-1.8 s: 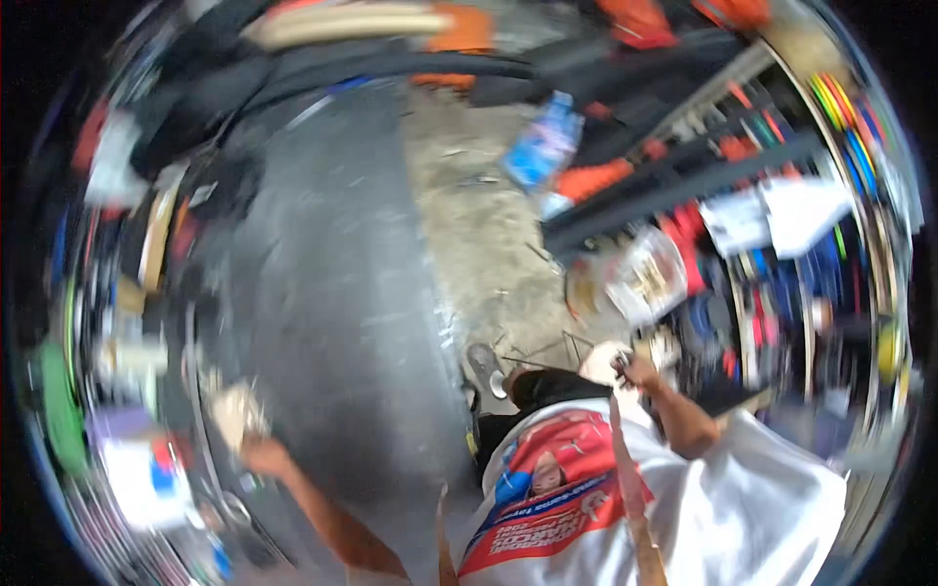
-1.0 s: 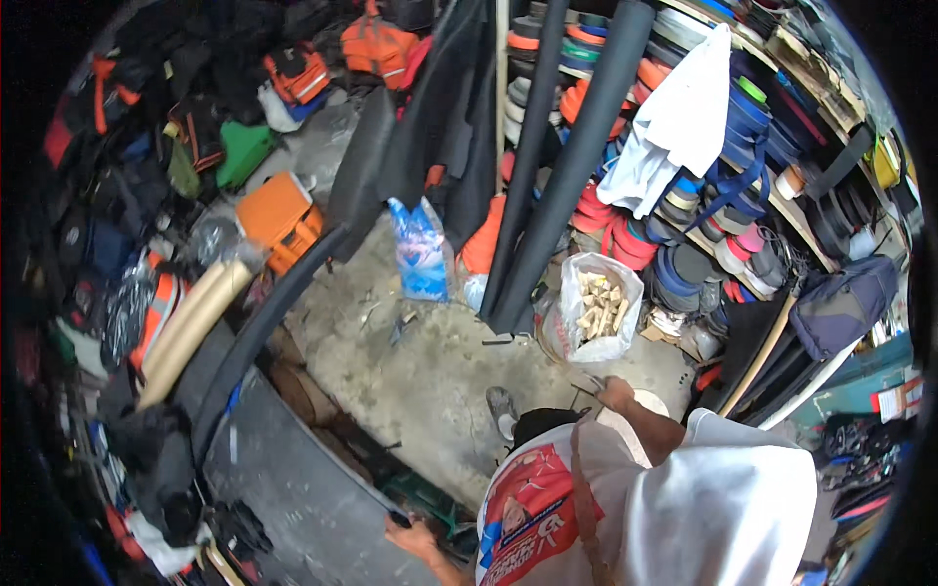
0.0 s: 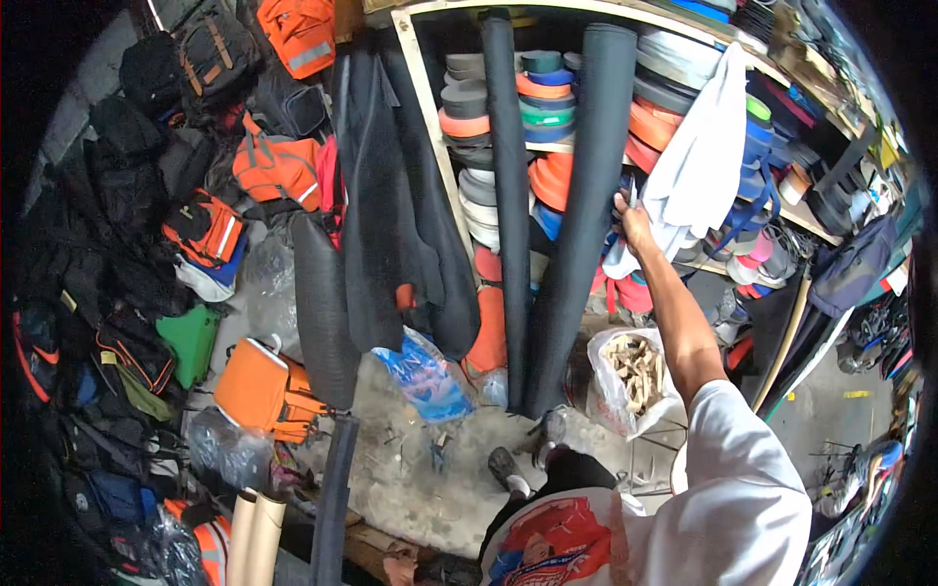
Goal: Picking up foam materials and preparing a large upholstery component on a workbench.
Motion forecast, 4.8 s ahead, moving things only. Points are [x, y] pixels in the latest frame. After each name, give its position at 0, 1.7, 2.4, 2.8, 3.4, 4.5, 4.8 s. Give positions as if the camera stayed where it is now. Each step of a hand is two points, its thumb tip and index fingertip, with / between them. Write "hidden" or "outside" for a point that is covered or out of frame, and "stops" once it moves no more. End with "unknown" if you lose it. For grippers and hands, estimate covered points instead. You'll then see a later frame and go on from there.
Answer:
large roll of dark gray sheet material: [589, 205] [687, 499] [483, 585] [446, 558] [415, 514] [510, 583] outside
utility knife with red end: [632, 193] hidden hidden [548, 561] [478, 570] outside outside
left hand: [401, 552]/[407, 545] [676, 454]/[689, 457] [536, 479]/[521, 466] [538, 472]/[513, 469] [522, 488]/[513, 489] outside outside
right hand: [617, 194]/[614, 193] [704, 523]/[701, 509] [610, 576]/[598, 572] [540, 545]/[538, 538] [475, 558]/[474, 551] outside [452, 570]/[453, 560]

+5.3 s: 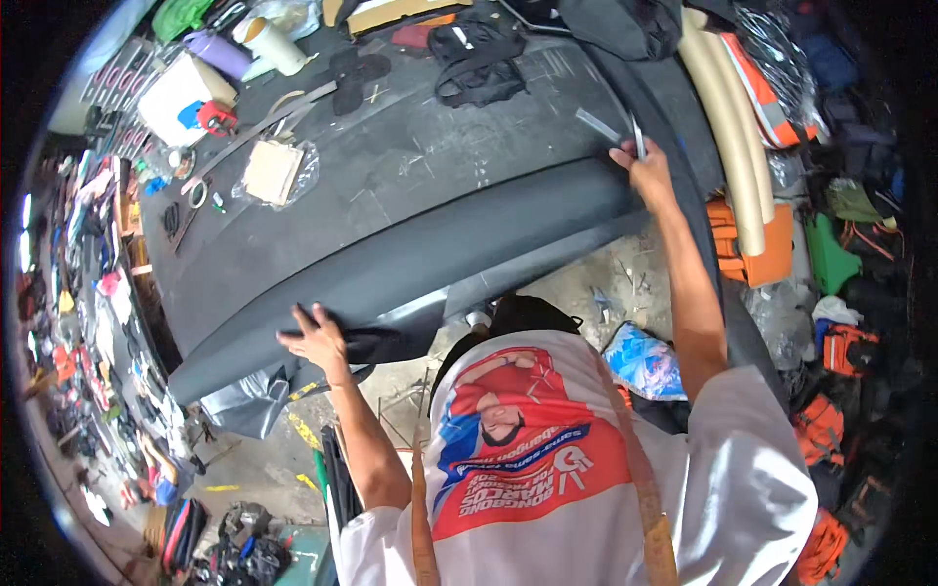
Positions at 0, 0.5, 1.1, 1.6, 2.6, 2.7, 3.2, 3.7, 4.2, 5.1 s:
utility knife with red end: [639, 141] [572, 98] [571, 84] [559, 103] [496, 124] [488, 123] [470, 127] [446, 142] [443, 186] [466, 112]
left hand: [324, 307]/[287, 308] [410, 312]/[355, 287] [398, 300]/[355, 256] [405, 300]/[362, 264] stops
right hand: [625, 143]/[633, 152] [572, 83]/[553, 96] [586, 63]/[549, 82] [566, 88]/[537, 105] [494, 110]/[475, 133] [485, 107]/[474, 132] [467, 110]/[463, 139] [456, 141]/[457, 162] [438, 196]/[460, 185] [484, 116]/[481, 94]

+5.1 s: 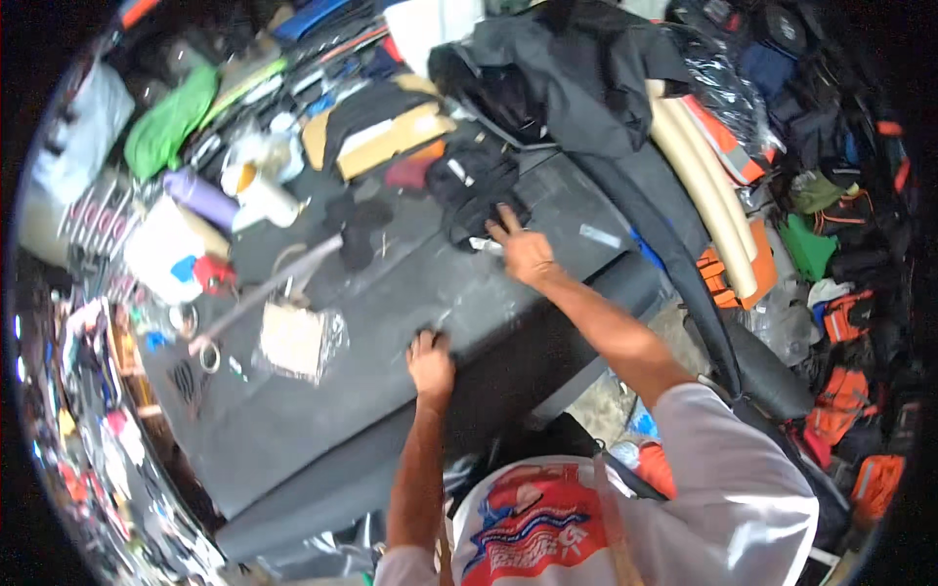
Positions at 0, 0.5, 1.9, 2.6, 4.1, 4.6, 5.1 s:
large roll of dark gray sheet material: [462, 403] [462, 403] [462, 403] [462, 403] [378, 396] [366, 413] [366, 413]
utility knife with red end: [488, 246] [574, 125] [720, 268] [652, 249] [539, 352] [589, 399] [575, 351]
clear plastic bag of cardboard patterns: [295, 338] [295, 338] [295, 338] [295, 338] [295, 338] [334, 290] [461, 371]
small black fabric pouch: [475, 190] [514, 144] [687, 200] stops
small translucent plastic blade case: [599, 236] [599, 236] [599, 236] [599, 236] [505, 354] [560, 386] [551, 344]
left hand: [446, 349]/[446, 339] [445, 338]/[437, 326] [423, 327]/[420, 317] [436, 320]/[420, 315] [360, 355]/[307, 339] [330, 313]/[315, 305] [471, 437]/[462, 417]
right hand: [507, 248]/[500, 225] [557, 134]/[564, 130] [720, 257]/[715, 254] [642, 252]/[651, 244] [519, 364]/[525, 351] [567, 401]/[579, 388] [553, 353]/[560, 348]

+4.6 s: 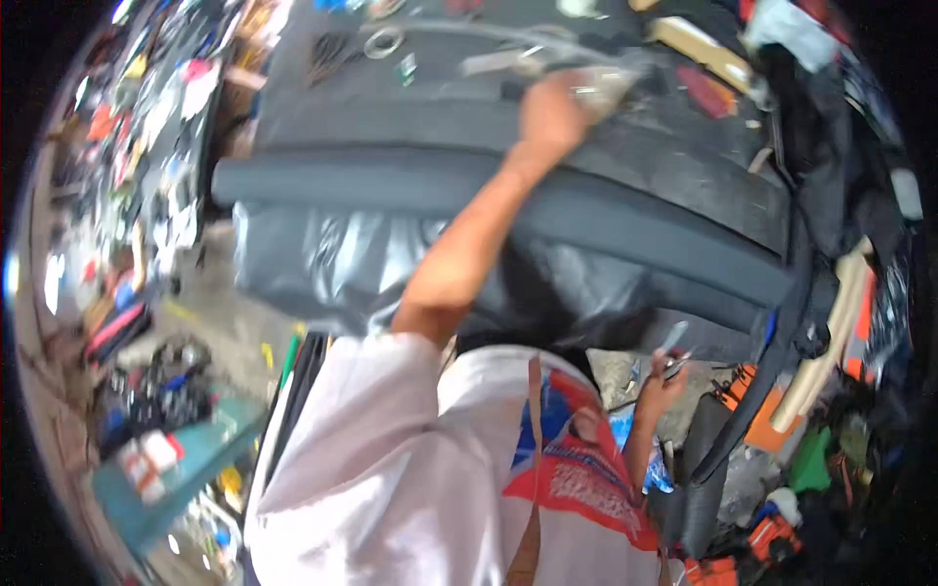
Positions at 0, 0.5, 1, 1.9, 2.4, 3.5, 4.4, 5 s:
large roll of dark gray sheet material: [528, 202] [528, 202] [499, 188] [478, 101] [509, 91] stops
utility knife with red end: [674, 368] [693, 325] [672, 303] [637, 242] [636, 241] [597, 206] [565, 299] [542, 276]
clear plastic bag of cardboard patterns: [601, 91] [623, 250] [575, 167] [575, 167] [575, 167] [560, 177] [532, 243] [513, 243]
small translucent plastic blade case: [674, 337] [691, 302] [685, 273] [635, 205] [625, 225] [678, 285] stops
left hand: [592, 101]/[581, 84] [585, 305]/[595, 282] [432, 204]/[437, 158] [418, 167]/[402, 131] [439, 290]/[435, 250] [497, 236]/[498, 225] [498, 249]/[490, 228] [457, 244]/[457, 243]
right hand: [663, 352]/[672, 353] [680, 309]/[684, 311] [675, 278]/[679, 281] [630, 214]/[637, 220] [622, 243]/[644, 244] [571, 200]/[585, 195] [562, 276]/[566, 276] [520, 274]/[525, 273]

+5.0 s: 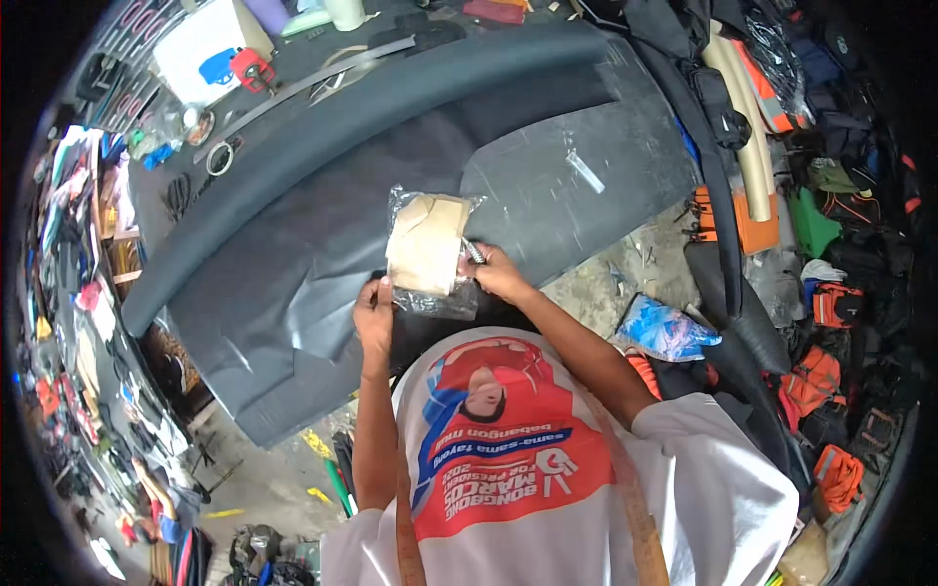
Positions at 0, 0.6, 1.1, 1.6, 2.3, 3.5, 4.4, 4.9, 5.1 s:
utility knife with red end: [473, 253] [491, 244] [485, 256] [488, 259] [420, 219] [472, 230] [483, 238] [468, 248] [415, 244]
clear plastic bag of cardboard patterns: [429, 246] [437, 242] [420, 245] [415, 252] [399, 278] [409, 256] [409, 258] [389, 232] [353, 226]
tan cardboard pattern piece: hidden hidden hidden hidden hidden hidden [379, 273] [284, 324] [287, 331]
left hand: [388, 283]/[388, 283] [413, 304]/[418, 292] [405, 297]/[408, 302] [382, 309]/[385, 318] [372, 303]/[367, 293] [394, 272]/[392, 268] [364, 288]/[363, 281] [262, 329]/[257, 323] [250, 329]/[244, 313]
right hand: [456, 266]/[459, 262] [467, 255]/[473, 246] [458, 256]/[468, 252] [459, 252]/[468, 248] [389, 226]/[394, 221] [449, 243]/[456, 237] [459, 242]/[466, 241] [443, 232]/[450, 232] [401, 255]/[413, 250]

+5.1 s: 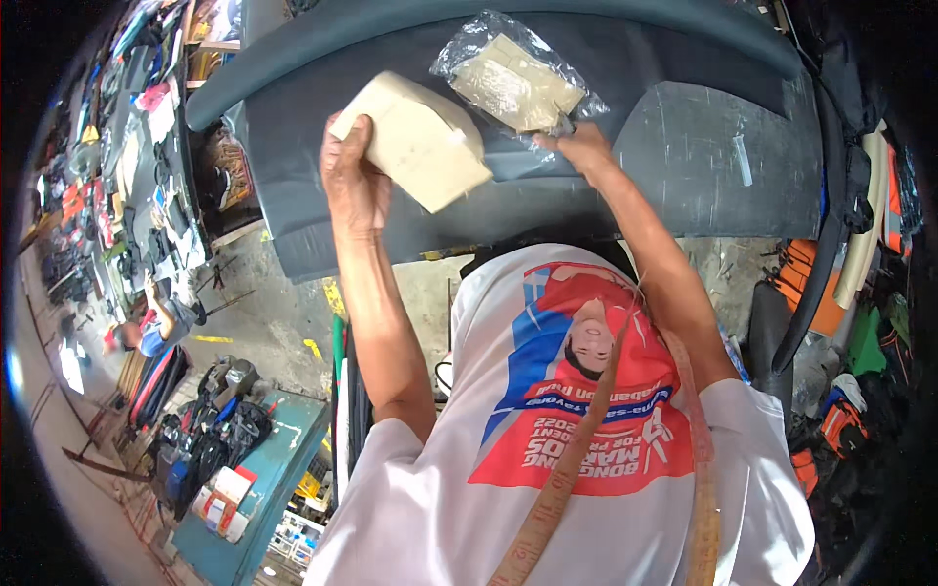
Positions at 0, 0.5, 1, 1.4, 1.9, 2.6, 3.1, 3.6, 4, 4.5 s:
large roll of dark gray sheet material: [469, 12] [469, 12] outside outside outside outside [588, 11] outside outside outside
utility knife with red end: [563, 132] [647, 195] [720, 153] [744, 126] [751, 117] [767, 147] [764, 153] [780, 160] [790, 165] [776, 168]
clear plastic bag of cardboard patterns: [514, 82] [536, 84] stops
tan cardboard pattern piece: [416, 141] [589, 169] [638, 161] stops
left hand: [364, 124]/[363, 106] [554, 128]/[570, 120] [511, 155]/[502, 165] [425, 182]/[428, 189] [428, 177]/[441, 191] [466, 183]/[479, 199] [488, 198]/[506, 220] [498, 224]/[513, 238] [528, 224]/[537, 235] [506, 257]/[511, 253]
right hand: [545, 135]/[556, 137] [644, 161]/[635, 164] [699, 144]/[702, 146] [750, 93]/[741, 92] [739, 93]/[745, 103] [758, 124]/[765, 134] [774, 137]/[776, 142] [780, 131]/[779, 132] [786, 139]/[786, 147] [761, 158]/[764, 162]

